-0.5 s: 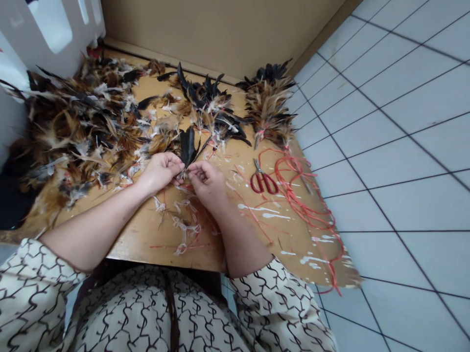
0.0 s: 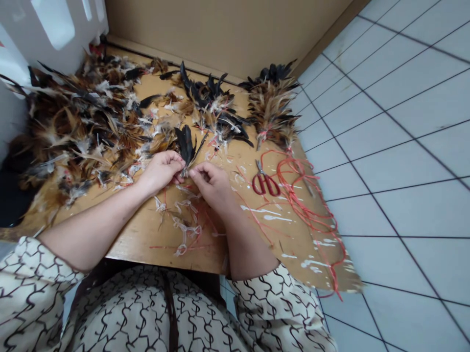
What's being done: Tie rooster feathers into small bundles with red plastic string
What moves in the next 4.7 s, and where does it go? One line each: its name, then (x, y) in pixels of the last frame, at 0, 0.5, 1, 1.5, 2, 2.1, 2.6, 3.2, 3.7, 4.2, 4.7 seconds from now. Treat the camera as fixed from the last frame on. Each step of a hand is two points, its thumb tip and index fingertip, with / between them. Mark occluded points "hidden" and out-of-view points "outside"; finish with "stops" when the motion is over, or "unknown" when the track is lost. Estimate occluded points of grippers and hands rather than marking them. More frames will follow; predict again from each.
black feather bundle: (186, 147) (186, 151) (187, 136) (203, 131) (227, 140) (230, 142) (230, 145) (228, 142) (214, 117) (213, 98) (213, 98)
left hand: (183, 164)/(183, 165) (190, 169)/(186, 168) (196, 166)/(187, 165) (200, 176)/(188, 164) (204, 176)/(196, 170) (203, 176)/(196, 173) (200, 176)/(196, 179) (196, 181)/(194, 186) (209, 164)/(203, 166) (213, 115)/(212, 113) (167, 147)/(160, 151)
right hand: (189, 170)/(192, 177) (191, 163)/(194, 173) (190, 166)/(195, 175) (197, 165)/(198, 164) (201, 165)/(203, 168) (201, 163)/(205, 166) (202, 161)/(207, 174) (212, 155)/(214, 168) (250, 136)/(233, 154) (235, 142)/(226, 156) (200, 160)/(202, 167)

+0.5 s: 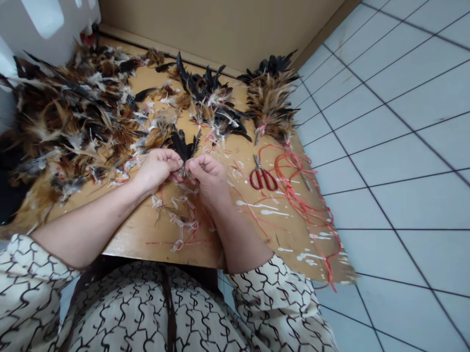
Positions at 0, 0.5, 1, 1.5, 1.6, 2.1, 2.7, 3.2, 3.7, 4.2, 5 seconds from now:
black feather bundle: (183, 147) (185, 131) (200, 125) (225, 135) (228, 137) (228, 140) (226, 136) (212, 111) (211, 91) stops
left hand: (186, 165)/(182, 164) (192, 161)/(183, 160) (196, 171)/(184, 160) (200, 171)/(193, 165) (199, 171)/(193, 168) (196, 171)/(192, 174) (193, 176)/(191, 182) (206, 159)/(199, 161) (209, 109)/(208, 106) (162, 142)/(155, 146) (153, 150)/(152, 153)
right hand: (187, 158)/(191, 169) (186, 161)/(192, 170) (193, 160)/(194, 159) (196, 159)/(200, 163) (197, 158)/(202, 161) (199, 156)/(204, 169) (208, 149)/(211, 163) (248, 130)/(231, 148) (233, 136)/(223, 151) (197, 155)/(198, 162) (175, 170)/(171, 171)

